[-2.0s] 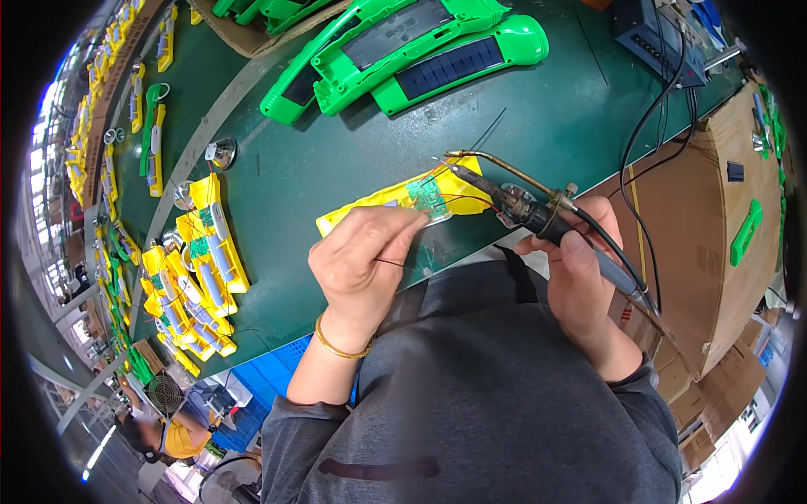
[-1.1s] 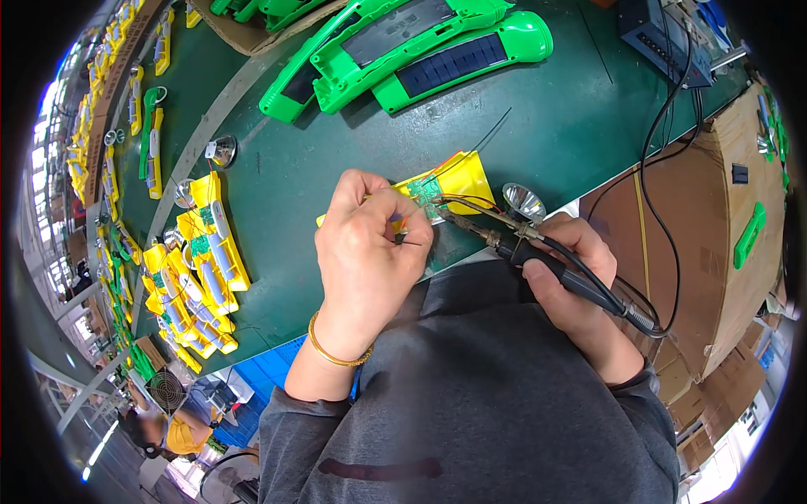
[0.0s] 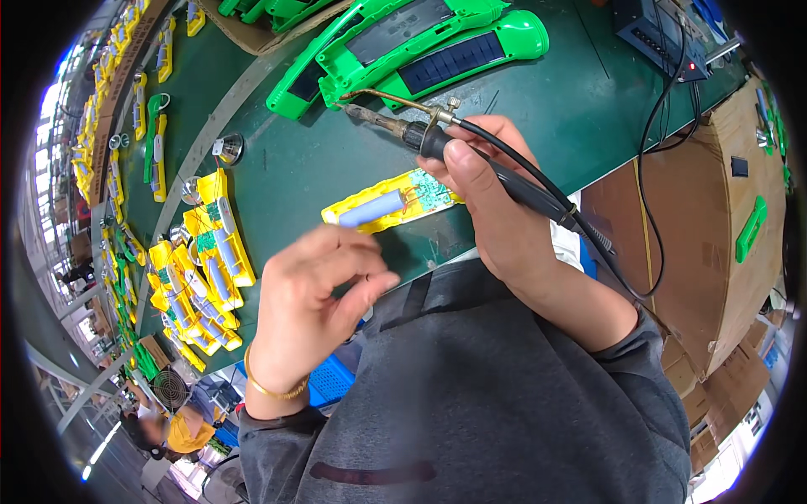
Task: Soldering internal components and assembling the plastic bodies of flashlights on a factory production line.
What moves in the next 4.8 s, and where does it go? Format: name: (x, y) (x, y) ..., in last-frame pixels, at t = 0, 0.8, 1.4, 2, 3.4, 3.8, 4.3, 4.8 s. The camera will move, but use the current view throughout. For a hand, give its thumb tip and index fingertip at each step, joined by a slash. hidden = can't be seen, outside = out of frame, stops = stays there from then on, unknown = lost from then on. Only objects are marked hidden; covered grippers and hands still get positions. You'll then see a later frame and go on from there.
soldering iron with solder feed tube: (473, 161) (543, 170) (570, 219) (563, 224) (630, 191) (639, 186) (633, 174) (637, 165)
green flashlight shell with solar panel: (459, 60) (459, 60) (459, 60) (459, 60) (459, 60) (422, 100) (408, 182) (408, 182)
green flashlight shell with solar panel: (397, 30) (397, 30) (397, 30) (397, 30) outside (427, 36) (420, 50) (420, 50)
green flashlight shell with solar panel: (306, 71) (306, 71) (306, 71) (306, 71) (306, 71) (331, 24) (294, 124) (265, 143)
green flashlight shell with solar panel: hidden hidden hidden hidden hidden outside (413, 4) (413, 4)
left hand: (384, 279)/(372, 273) (416, 220)/(416, 211) (421, 211)/(421, 212) (423, 211)/(421, 210) (405, 58)/(409, 30) (355, 71)/(366, 39) (246, 165)/(246, 143) (366, 121)/(367, 92)
right hand: (451, 150)/(447, 135) (550, 174)/(536, 148) (563, 223)/(571, 202) (558, 233)/(566, 213) (642, 191)/(629, 178) (661, 190)/(642, 178) (654, 179)/(637, 169) (661, 171)/(639, 160)

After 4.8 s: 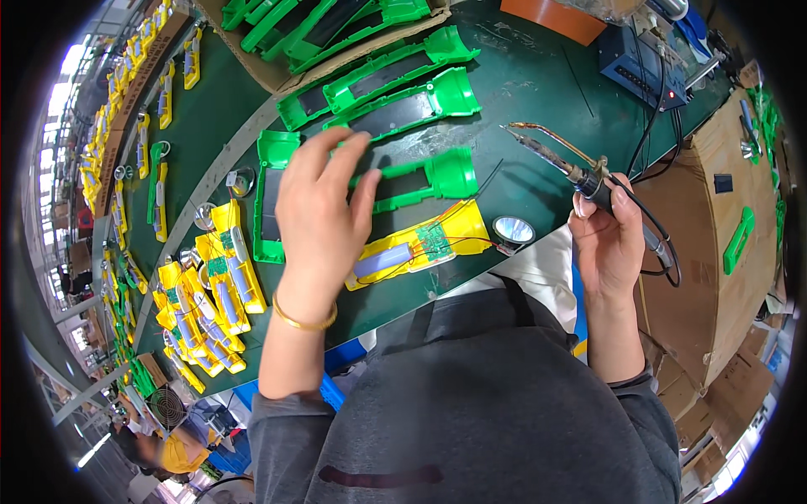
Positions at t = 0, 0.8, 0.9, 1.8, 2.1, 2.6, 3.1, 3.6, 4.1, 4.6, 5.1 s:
soldering iron with solder feed tube: (598, 192) (593, 171) (547, 148) (492, 212) (488, 211) (489, 209) (490, 206) (529, 182) (490, 203) (526, 196) (581, 177)
green flashlight shell with solar panel: (406, 183) (441, 189) (428, 210) stops
left hand: (364, 168)/(364, 144) (444, 199)/(443, 192) (381, 222)/(374, 220) (371, 241)/(373, 240) (372, 237)/(374, 241) (372, 235)/(373, 233) (375, 232)/(374, 233) (376, 231)/(376, 235) (382, 229)/(379, 230) (461, 237)/(459, 225) (461, 218)/(460, 212)
right hand: (619, 194)/(600, 187) (614, 168)/(595, 163) (560, 144)/(545, 142) (485, 220)/(488, 205) (478, 222)/(480, 206) (481, 219)/(482, 203) (474, 213)/(485, 204) (531, 184)/(522, 176) (506, 212)/(497, 188) (542, 204)/(531, 181) (590, 178)/(575, 164)

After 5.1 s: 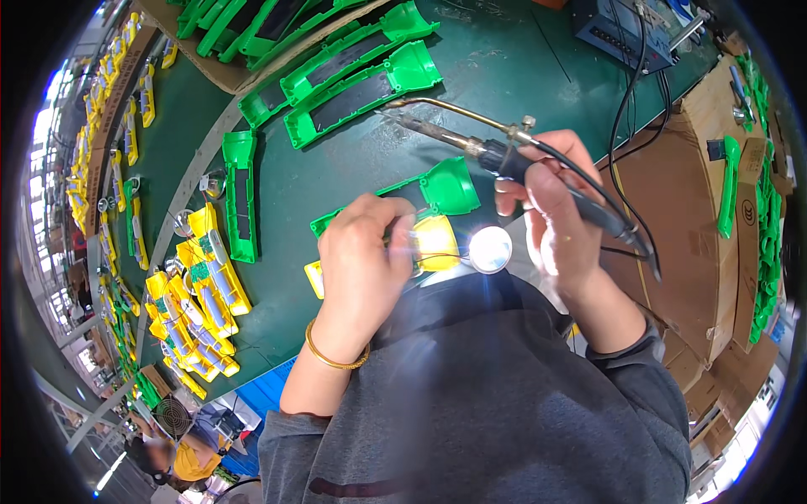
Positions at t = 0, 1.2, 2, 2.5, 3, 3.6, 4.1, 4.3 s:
soldering iron with solder feed tube: (523, 168) (527, 148) (508, 143) (525, 104) (473, 175) (522, 165) (550, 158) (541, 154)
yellow flashlight half with battery and circuit board: (420, 247) (420, 247) (420, 247) (420, 247) (420, 247) (390, 260) (236, 196) (141, 139)
green flashlight shell with solar panel: (406, 199) (406, 199) (406, 199) (406, 199) (406, 199) (395, 204) (227, 146) (132, 123)
right hand: (531, 169)/(519, 152) (507, 167)/(513, 151) (488, 168)/(491, 152) (538, 84)/(519, 82) (472, 173)/(466, 152) (529, 161)/(516, 141) (560, 160)/(544, 134) (557, 152)/(540, 129)

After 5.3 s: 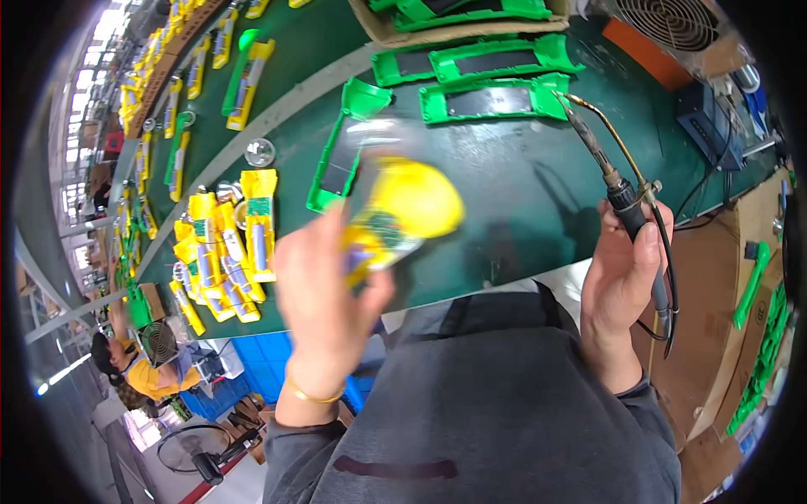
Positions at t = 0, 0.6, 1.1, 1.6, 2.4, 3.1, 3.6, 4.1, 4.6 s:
soldering iron with solder feed tube: (630, 217) (550, 203) (555, 203) (608, 264) (620, 279) (586, 200) (604, 202) (641, 255) (643, 259)
yellow flashlight half with battery and circuit board: (385, 229) (495, 230) (511, 222) (542, 217) stops
left hand: (368, 262)/(341, 204) (450, 285)/(457, 241) (504, 246)/(510, 239) (494, 236)/(495, 228) (505, 232)/(505, 231) (463, 273)/(457, 258) (512, 240)/(517, 234) (514, 238)/(517, 234) (521, 237)/(521, 232)
right hand: (654, 232)/(641, 199) (561, 196)/(556, 186) (563, 196)/(548, 184) (613, 270)/(613, 251) (612, 282)/(620, 268) (583, 189)/(572, 184) (600, 190)/(589, 182) (634, 255)/(640, 241) (623, 263)/(634, 249)

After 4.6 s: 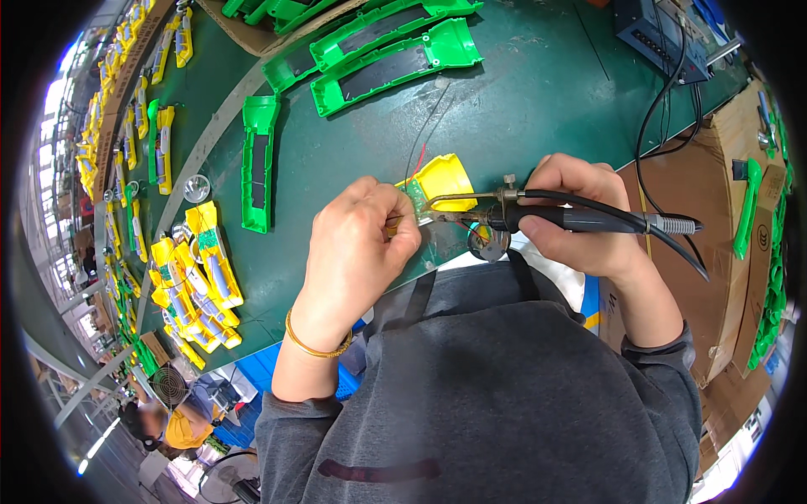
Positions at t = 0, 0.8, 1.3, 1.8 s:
soldering iron with solder feed tube: (552, 218) (607, 166) (607, 152) (568, 107)
green flashlight shell with solar panel: (392, 71) (398, 73) (390, 151) (387, 146)
left hand: (403, 223)/(399, 220) (354, 106)/(352, 91) (362, 183)/(362, 163) (385, 187)/(385, 179)
right hand: (527, 228)/(537, 209) (619, 159)/(603, 153) (618, 143)/(603, 140) (579, 99)/(558, 93)

